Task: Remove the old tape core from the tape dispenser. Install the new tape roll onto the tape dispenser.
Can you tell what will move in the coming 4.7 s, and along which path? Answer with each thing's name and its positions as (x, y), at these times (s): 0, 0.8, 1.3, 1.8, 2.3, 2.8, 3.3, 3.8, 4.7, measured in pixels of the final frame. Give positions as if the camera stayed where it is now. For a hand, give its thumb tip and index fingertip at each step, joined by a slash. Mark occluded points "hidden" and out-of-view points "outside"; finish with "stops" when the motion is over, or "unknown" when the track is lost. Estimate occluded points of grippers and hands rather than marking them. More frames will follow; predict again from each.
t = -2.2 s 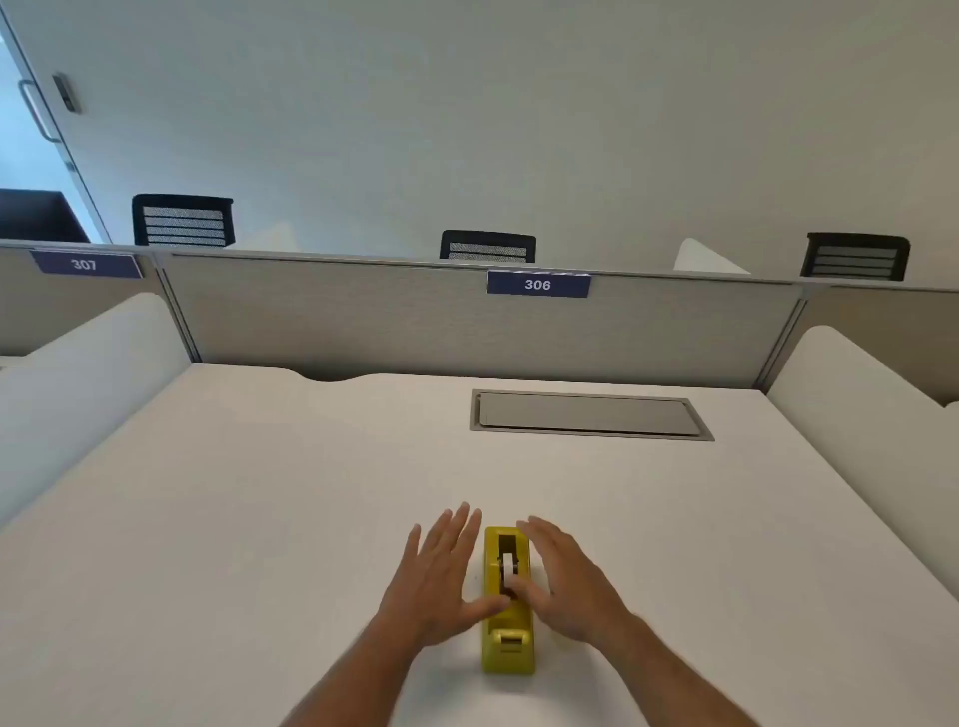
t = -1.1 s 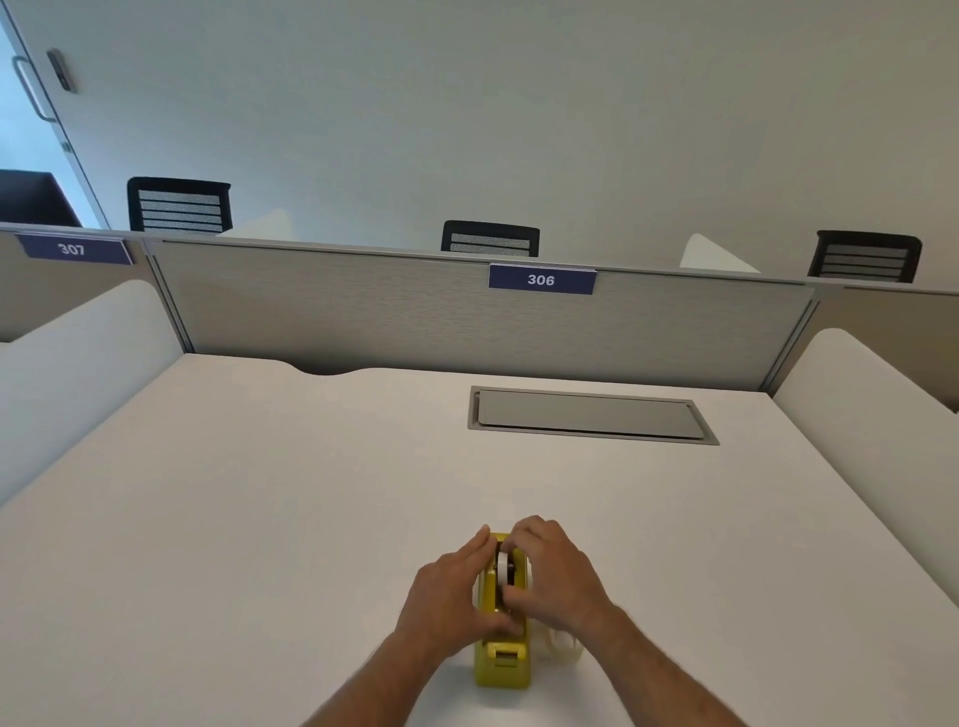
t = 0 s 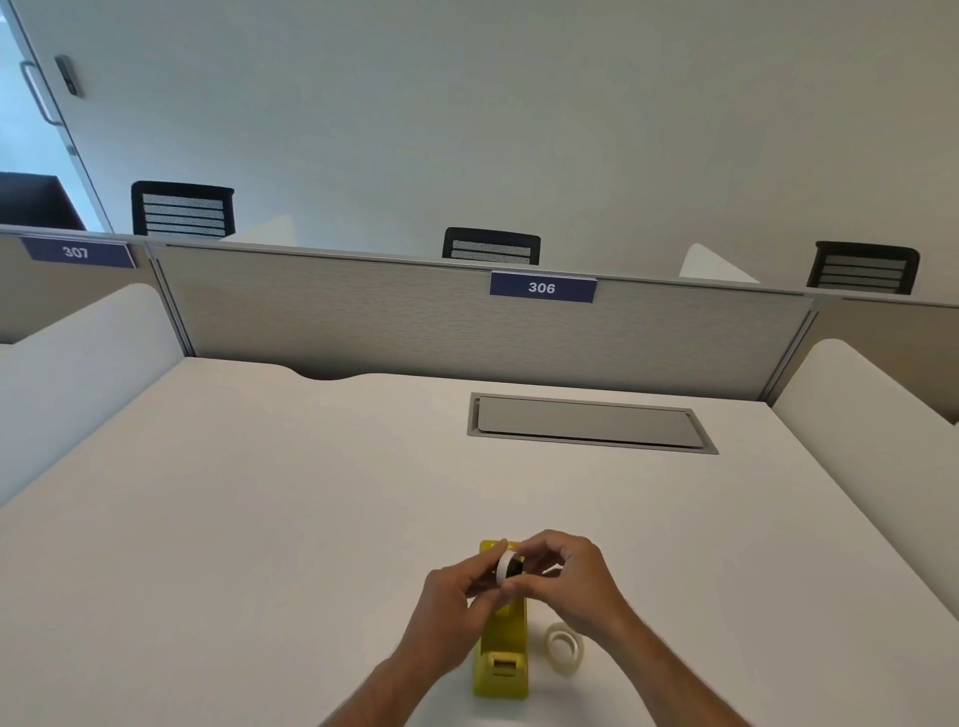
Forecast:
white empty tape core: (508, 567) (515, 564) (520, 569) (526, 567) (572, 590) (570, 601) (571, 596) hidden hidden
cream-coloured tape roll: (563, 648) (563, 648) (563, 648) (563, 648) (563, 648) (563, 648) (559, 647) (537, 572) (522, 581)
left hand: (503, 590)/(507, 543) (506, 572)/(513, 540) (505, 574)/(516, 546) (519, 578)/(511, 544) (506, 582)/(504, 549) (506, 580)/(506, 550) (506, 584)/(501, 551) (514, 583)/(513, 553) (512, 589)/(524, 557)
right hand: (504, 593)/(514, 561) (512, 576)/(510, 553) (521, 572)/(513, 554) (519, 563)/(514, 546) (580, 588)/(583, 591) (571, 588)/(579, 584) (530, 660)/(553, 614) (531, 590)/(538, 557) (517, 604)/(516, 556)

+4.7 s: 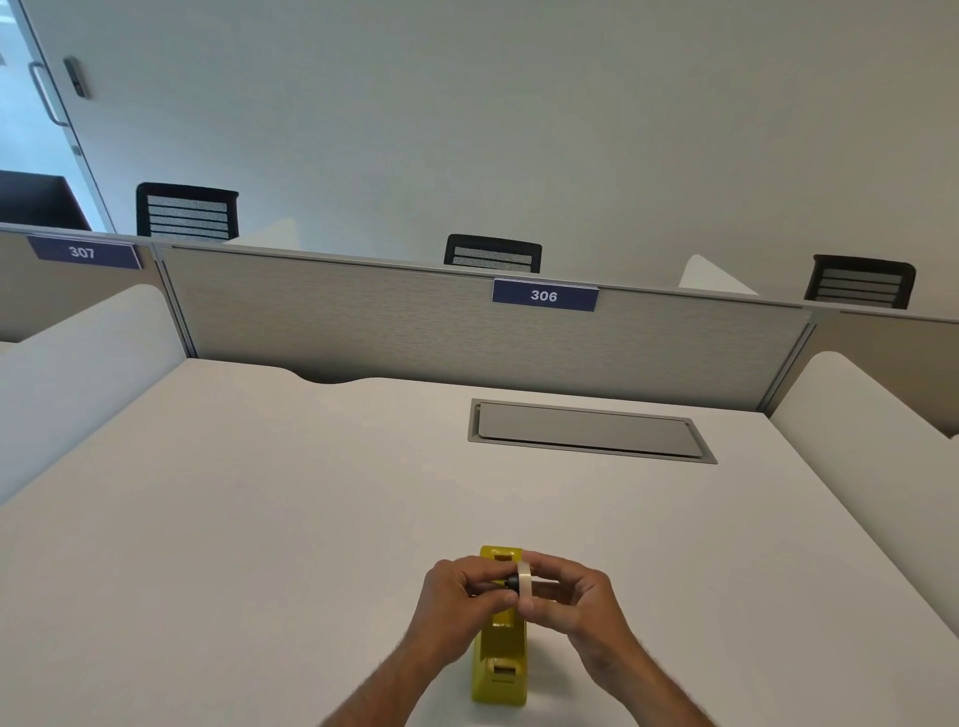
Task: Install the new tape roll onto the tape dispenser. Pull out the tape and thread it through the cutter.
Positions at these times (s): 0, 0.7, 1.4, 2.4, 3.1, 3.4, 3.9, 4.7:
cream-coloured tape roll: (524, 586) (515, 584) (505, 580) stops
left hand: (512, 594)/(525, 562) (503, 589)/(513, 562) (484, 587)/(499, 557) (494, 588)/(496, 530) (491, 599)/(502, 545) (494, 602)/(500, 561) (504, 609)/(508, 557) (509, 610)/(510, 564)
right hand: (518, 609)/(517, 562) (521, 597)/(513, 570) (519, 590)/(517, 568) (517, 584)/(502, 553) (516, 601)/(505, 563) (508, 599)/(504, 560) (501, 605)/(495, 567) (501, 606)/(492, 568)

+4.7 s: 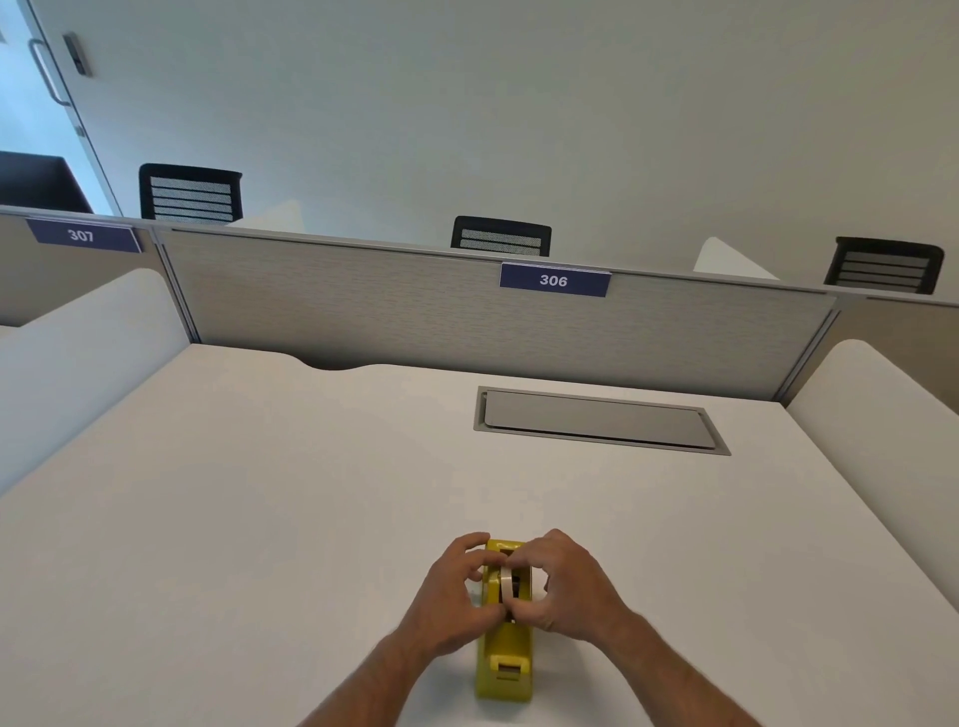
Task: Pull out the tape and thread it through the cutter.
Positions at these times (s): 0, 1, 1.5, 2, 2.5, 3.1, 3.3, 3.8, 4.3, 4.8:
right hand: (507, 603)/(498, 563) (505, 581)/(501, 577) (504, 593)/(500, 561) (504, 578)/(499, 571) (502, 570)/(499, 568) (502, 592)/(498, 569) (504, 577)/(498, 573) (503, 574)/(497, 574) (501, 597)/(497, 583) (506, 599)/(506, 597)

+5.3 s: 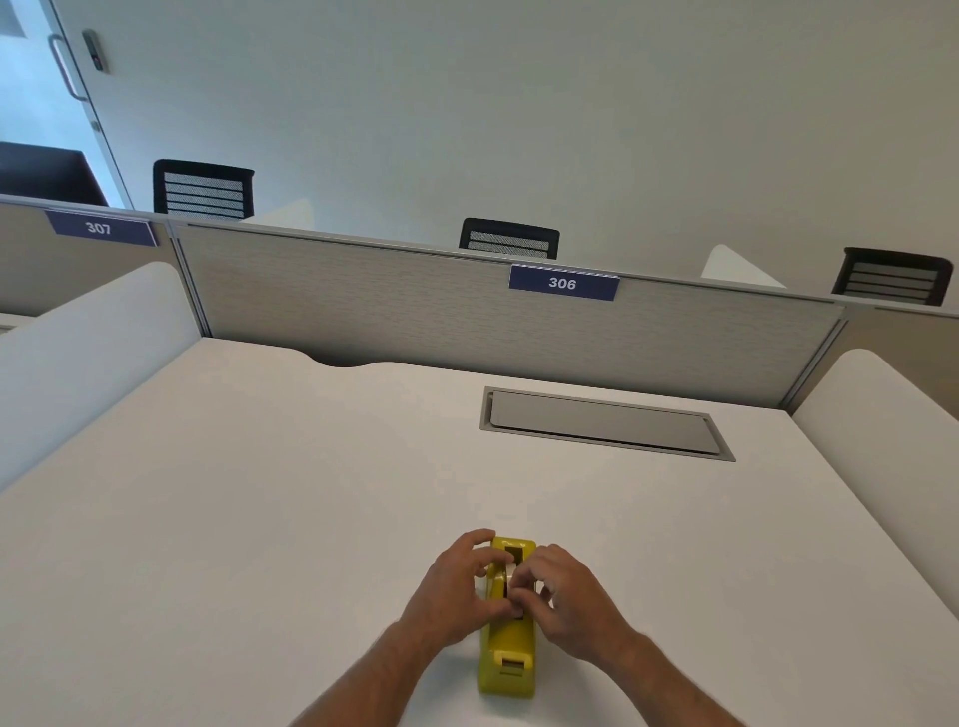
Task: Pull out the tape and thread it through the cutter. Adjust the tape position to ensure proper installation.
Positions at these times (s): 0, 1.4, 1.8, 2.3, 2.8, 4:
left hand: (524, 609)/(514, 557) (519, 603)/(516, 547) (505, 595)/(511, 537) (501, 578)/(509, 533) stops
right hand: (514, 591)/(515, 589) (519, 611)/(518, 613) (520, 618)/(522, 621) (519, 628)/(520, 633) (520, 648)/(522, 652) (517, 676)/(517, 676)

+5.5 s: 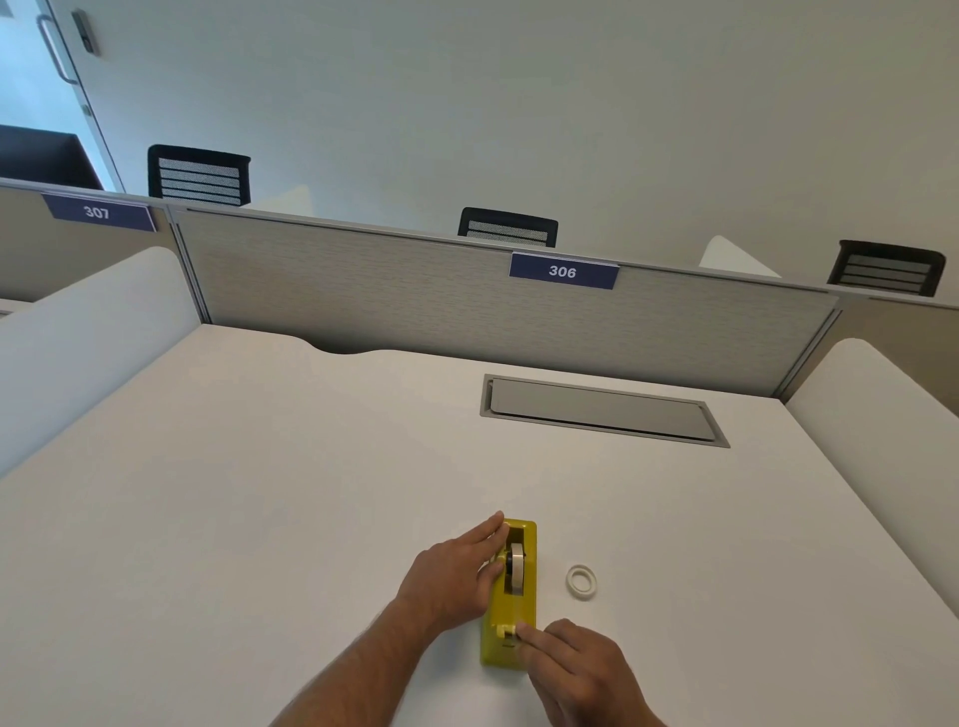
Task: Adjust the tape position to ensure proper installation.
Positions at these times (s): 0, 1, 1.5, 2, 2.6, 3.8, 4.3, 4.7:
left hand: (503, 557)/(509, 516) (502, 558)/(514, 522) (522, 581)/(520, 530) (521, 584)/(522, 533) (524, 588)/(521, 533) (528, 580)/(511, 515) (526, 585)/(512, 516) (521, 594)/(513, 519)
right hand: (523, 649)/(520, 649) (528, 627)/(523, 602) (524, 597)/(522, 579) (528, 549)/(523, 530) (522, 534)/(518, 515) (519, 536)/(518, 530) (515, 531)/(512, 525) (510, 575)/(505, 535)

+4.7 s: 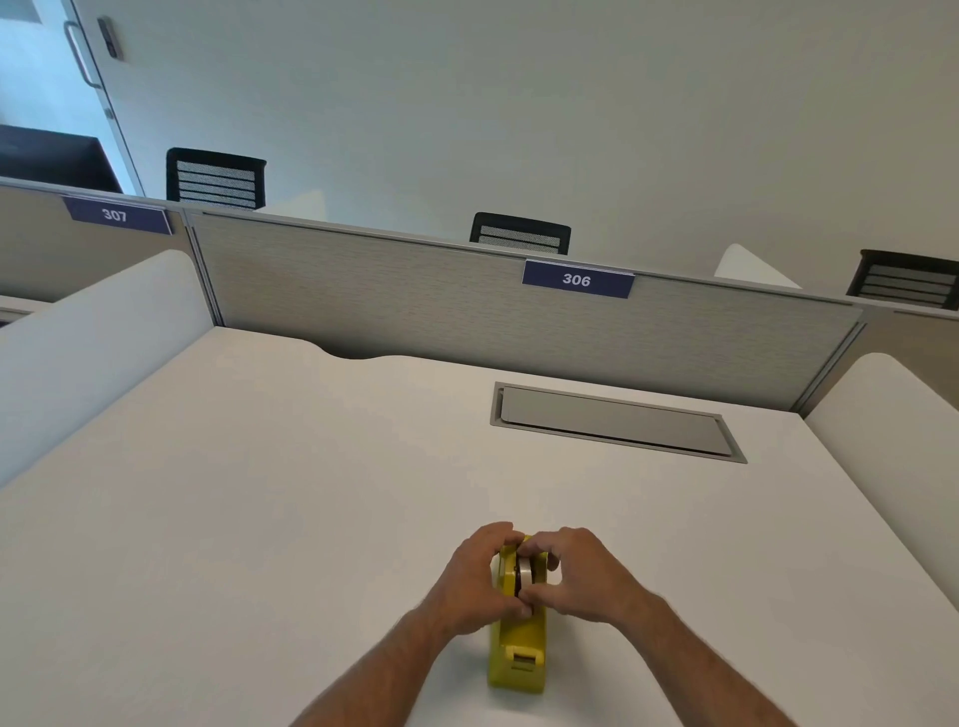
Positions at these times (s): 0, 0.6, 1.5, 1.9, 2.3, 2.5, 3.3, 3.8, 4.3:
cream-coloured tape roll: (524, 574) (526, 570) (530, 556) (524, 553) (525, 555) (525, 549) (530, 549) (529, 552) (524, 567)
black tape spindle: (518, 574) (519, 569) (527, 564) (530, 562) (528, 562) (528, 557) (530, 554) (524, 553) (521, 565)
left hand: (531, 614)/(523, 535) (533, 608)/(526, 536) (525, 568)/(535, 540) (527, 560)/(529, 530) (528, 582)/(535, 539) (530, 577)/(535, 540) (521, 552)/(524, 524) (517, 553)/(523, 542) (514, 561)/(519, 534)
right hand: (520, 595)/(515, 552) (518, 593)/(512, 545) (514, 572)/(529, 546) (539, 584)/(526, 539) (535, 585)/(529, 537) (536, 573)/(535, 528) (528, 568)/(531, 546) (547, 572)/(531, 546) (531, 575)/(532, 561)

